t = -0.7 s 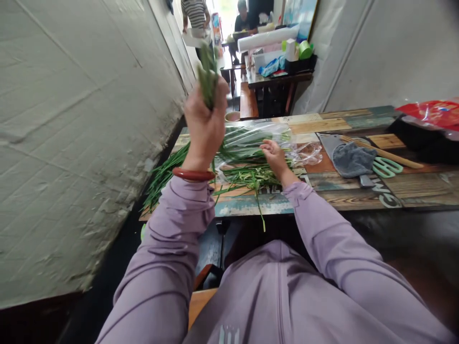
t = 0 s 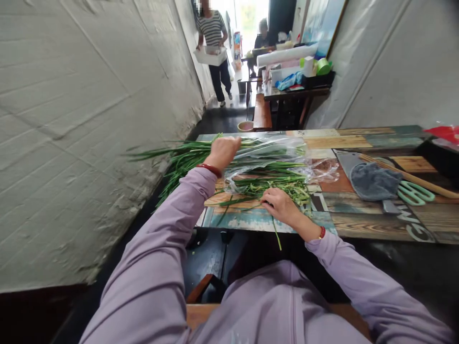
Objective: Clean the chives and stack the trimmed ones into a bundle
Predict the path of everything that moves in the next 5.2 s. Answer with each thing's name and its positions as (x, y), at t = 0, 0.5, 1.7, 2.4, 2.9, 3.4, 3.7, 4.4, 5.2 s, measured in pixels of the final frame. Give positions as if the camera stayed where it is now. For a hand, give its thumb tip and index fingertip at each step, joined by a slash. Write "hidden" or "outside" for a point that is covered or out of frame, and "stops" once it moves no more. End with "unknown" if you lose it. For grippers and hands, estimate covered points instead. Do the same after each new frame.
bunch of green chives: (192, 149) (193, 161) hidden hidden hidden hidden hidden hidden hidden
left hand: (236, 144)/(237, 145) (225, 151)/(218, 140) (275, 196)/(273, 197) (280, 187)/(280, 186) (282, 194)/(283, 193) (281, 175)/(281, 175) (278, 179)/(279, 179) (271, 170)/(274, 167) (270, 167)/(272, 169)
right hand: (263, 202)/(262, 204) (262, 202)/(261, 203) (308, 193)/(308, 185) (316, 186)/(313, 180) (302, 194)/(299, 192) (306, 170)/(303, 172) (301, 153)/(298, 156) (298, 165)/(295, 166) (309, 155)/(304, 152)

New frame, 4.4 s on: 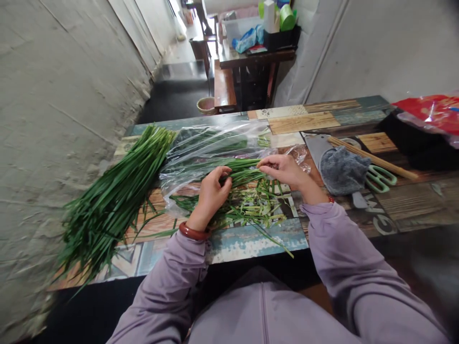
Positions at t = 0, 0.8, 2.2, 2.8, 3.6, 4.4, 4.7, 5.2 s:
small bunch of green chives: (237, 169) (229, 173) (239, 183) (232, 178) (240, 180) (237, 174) (235, 175) (233, 173)
left hand: (228, 178)/(231, 174) (225, 176)/(229, 176) (244, 183)/(241, 191) (234, 178)/(234, 184) (242, 184)/(240, 187) (235, 180)/(237, 181) stops
right hand: (261, 167)/(258, 168) (271, 155)/(266, 150) (249, 180)/(244, 166) (262, 184)/(259, 185) (247, 175)/(250, 181) (265, 174)/(257, 178) (274, 178)/(277, 187) (272, 175)/(272, 176)

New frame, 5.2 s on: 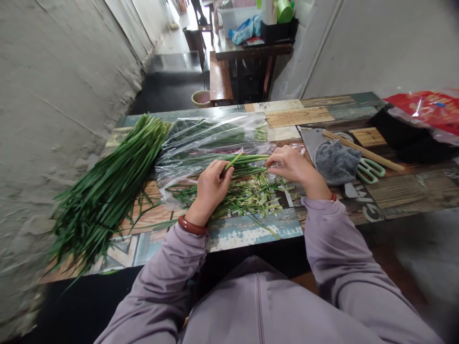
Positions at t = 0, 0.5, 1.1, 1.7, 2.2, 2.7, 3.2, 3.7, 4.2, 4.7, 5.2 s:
small bunch of green chives: (230, 164) (225, 164) (230, 167) (231, 174) (232, 175) (231, 174) (226, 169) (220, 165) (231, 174) (234, 173) (215, 164)
left hand: (231, 169)/(232, 170) (227, 166)/(230, 165) (234, 170)/(234, 169) (241, 174)/(240, 172) (241, 175)/(241, 178) (240, 173)/(240, 178) (235, 170)/(232, 178) (229, 167)/(229, 174) (236, 175)/(236, 179) (237, 175)/(238, 177) (220, 163)/(221, 165)
right hand: (268, 168)/(268, 169) (254, 166)/(255, 170) (251, 159)/(257, 172) (246, 161)/(253, 173) (241, 164)/(249, 174) (243, 170)/(247, 173) (253, 173)/(251, 174) (251, 187)/(250, 189) (247, 172)/(245, 170) (242, 165)/(245, 168) (264, 155)/(265, 160)

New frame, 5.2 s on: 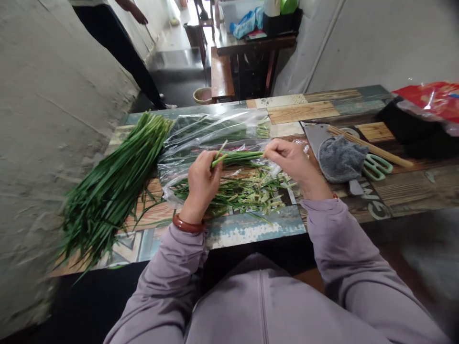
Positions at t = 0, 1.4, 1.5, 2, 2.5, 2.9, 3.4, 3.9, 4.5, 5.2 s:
small bunch of green chives: (217, 161) (189, 158) (212, 160) (225, 164) (231, 168) (226, 166) (222, 164) (223, 164) (226, 166) (230, 170)
left hand: (222, 160)/(224, 161) (198, 151)/(204, 150) (217, 156)/(221, 156) (233, 164)/(234, 164) (239, 169)/(240, 167) (235, 168)/(233, 168) (231, 165)/(229, 163) (231, 166)/(231, 166) (233, 167)/(234, 166) (240, 170)/(241, 170)
right hand: (267, 151)/(268, 156) (251, 190)/(250, 195) (258, 170)/(254, 174) (261, 167)/(259, 166) (253, 165)/(250, 166) (271, 143)/(268, 143) (267, 150)/(260, 141) (266, 154)/(262, 154) (258, 158)/(255, 156) (251, 159)/(250, 161)

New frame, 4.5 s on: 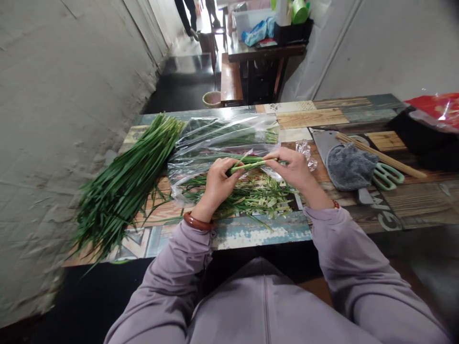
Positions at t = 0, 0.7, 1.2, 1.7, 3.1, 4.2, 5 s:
left hand: (242, 169)/(242, 168) (248, 172)/(250, 173) (249, 172)/(246, 179) (248, 172)/(240, 179) (241, 170)/(241, 174) (241, 173)/(245, 168) (235, 166)/(236, 168)
right hand: (267, 161)/(264, 159) (260, 162)/(258, 164) (254, 171)/(257, 159) (267, 165)/(265, 156) (282, 143)/(277, 153) (258, 161)/(259, 160) unknown

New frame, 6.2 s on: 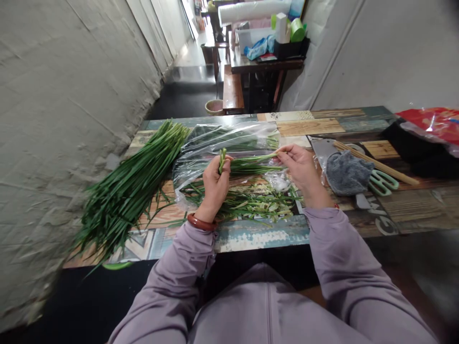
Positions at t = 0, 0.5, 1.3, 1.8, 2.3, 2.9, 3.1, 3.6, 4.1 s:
small bunch of green chives: (222, 162) (231, 168) (244, 173) (244, 172) (240, 174) (236, 169) (240, 171) (232, 163) (226, 162)
left hand: (226, 161)/(232, 162) (236, 163)/(240, 165) (249, 174)/(244, 181) (247, 174)/(242, 180) (247, 173)/(246, 181) (244, 169)/(246, 172) (245, 172)/(248, 175) (235, 165)/(236, 168) (233, 160)/(234, 164)
right hand: (276, 153)/(277, 154) (264, 160)/(265, 160) (256, 174)/(256, 160) (273, 160)/(269, 156) (254, 176)/(254, 174) (257, 168)/(254, 165) (256, 169)/(254, 166) (260, 167)/(256, 171) (251, 192)/(251, 195)

